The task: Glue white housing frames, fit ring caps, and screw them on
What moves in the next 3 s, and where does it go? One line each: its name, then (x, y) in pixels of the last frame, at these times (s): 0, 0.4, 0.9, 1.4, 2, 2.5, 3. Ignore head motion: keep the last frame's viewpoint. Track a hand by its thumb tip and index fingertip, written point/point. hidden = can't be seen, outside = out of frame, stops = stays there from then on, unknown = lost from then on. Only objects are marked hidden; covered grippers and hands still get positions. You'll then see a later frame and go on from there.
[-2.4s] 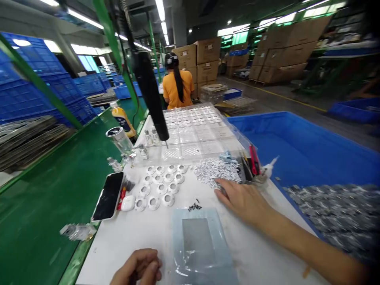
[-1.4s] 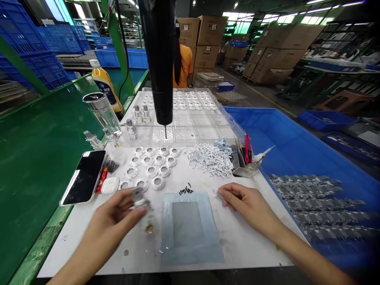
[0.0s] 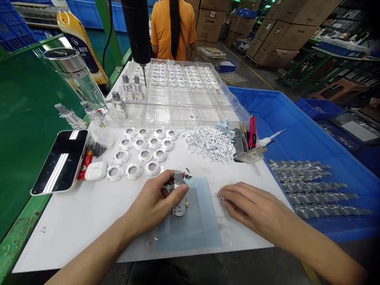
white housing frame: (179, 195) (178, 194) (178, 195) (178, 196) (178, 196) (179, 194) (196, 213)
small white plastic piece: (221, 197) (208, 194) (183, 213) (182, 213) (181, 211) hidden hidden
left hand: (188, 184)/(186, 180) (187, 180)/(184, 179) (185, 180)/(183, 181) (185, 181)/(183, 182) (185, 183)/(183, 182) (180, 186)/(179, 167) (180, 205)/(206, 195)
right hand: (226, 204)/(217, 195) (215, 200)/(205, 190) (195, 218)/(185, 216) (194, 217)/(185, 215) (191, 211)/(184, 210) (186, 205)/(183, 177) (201, 208)/(194, 185)

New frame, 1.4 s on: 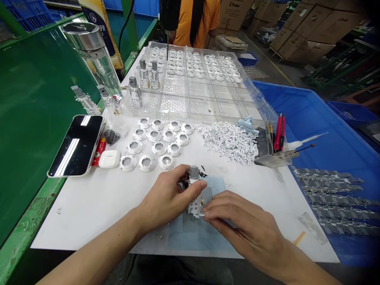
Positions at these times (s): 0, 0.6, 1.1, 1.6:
white housing frame: (195, 195) (195, 195) (198, 194) (217, 217)
left hand: (206, 181)/(202, 181) (206, 182)/(201, 180) (204, 186)/(201, 165) (198, 206)/(232, 199)
right hand: (214, 220)/(206, 218) (210, 214)/(204, 212) (206, 206)/(203, 176) (225, 213)/(214, 186)

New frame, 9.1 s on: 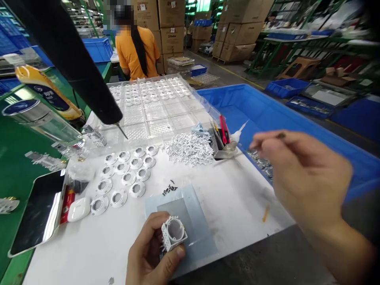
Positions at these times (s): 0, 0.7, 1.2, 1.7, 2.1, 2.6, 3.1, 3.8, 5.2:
white housing frame: (173, 234) (173, 233) (172, 233) (171, 234) (142, 259) (119, 266) (139, 260) (155, 240) (161, 268)
white ring cap: (137, 189) (137, 189) (137, 189) (137, 189) (135, 190) (167, 202) (187, 217) (183, 224) (171, 250)
thin metal applicator tool: (264, 143) (190, 211) (265, 136) hidden hidden hidden hidden hidden hidden
right hand: (260, 145)/(252, 141) (198, 209)/(190, 205) (265, 136)/(264, 135) (234, 143)/(233, 134) (142, 196)/(139, 192) (167, 211)/(162, 200) (190, 228)/(173, 208) (184, 238)/(175, 207) (188, 251)/(156, 234)

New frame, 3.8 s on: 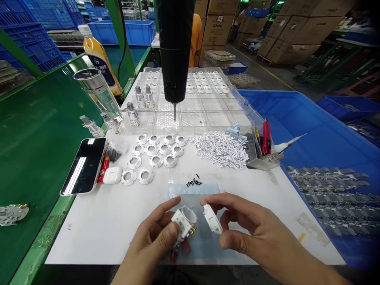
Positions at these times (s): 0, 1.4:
white housing frame: (183, 224) (188, 251)
white ring cap: (212, 219) (202, 239)
left hand: (178, 216)/(181, 201) (185, 236)/(188, 237)
right hand: (216, 233)/(206, 201) (218, 246)/(199, 220)

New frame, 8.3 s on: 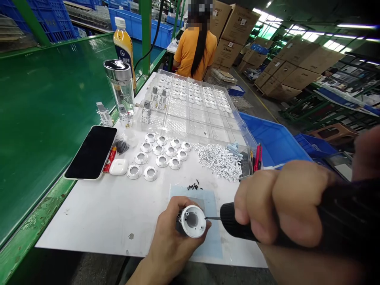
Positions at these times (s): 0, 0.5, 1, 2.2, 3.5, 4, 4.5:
white housing frame: (189, 222) (193, 221) (193, 219) (179, 209) (191, 222) stops
white ring cap: (194, 221) (197, 220) (197, 217) (181, 205) (193, 218) stops
black electric screwdriver: hidden hidden (290, 203) (301, 151) hidden hidden (289, 196)
left hand: (206, 224)/(196, 210) (206, 222)/(197, 213) (201, 222)/(197, 210) (189, 218)/(184, 195) (205, 227)/(196, 200) (206, 227)/(203, 212) (205, 227)/(205, 214)

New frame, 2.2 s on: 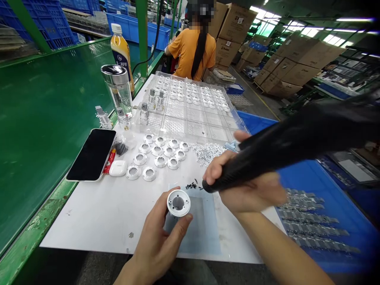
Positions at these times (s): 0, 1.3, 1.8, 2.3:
white housing frame: (177, 207) (188, 219) stops
white ring cap: (179, 203) (190, 215) stops
black electric screwdriver: (285, 146) hidden hidden (270, 189)
left hand: (186, 215)/(181, 193) (202, 224)/(193, 198) (202, 223)/(200, 209) (202, 224)/(201, 211)

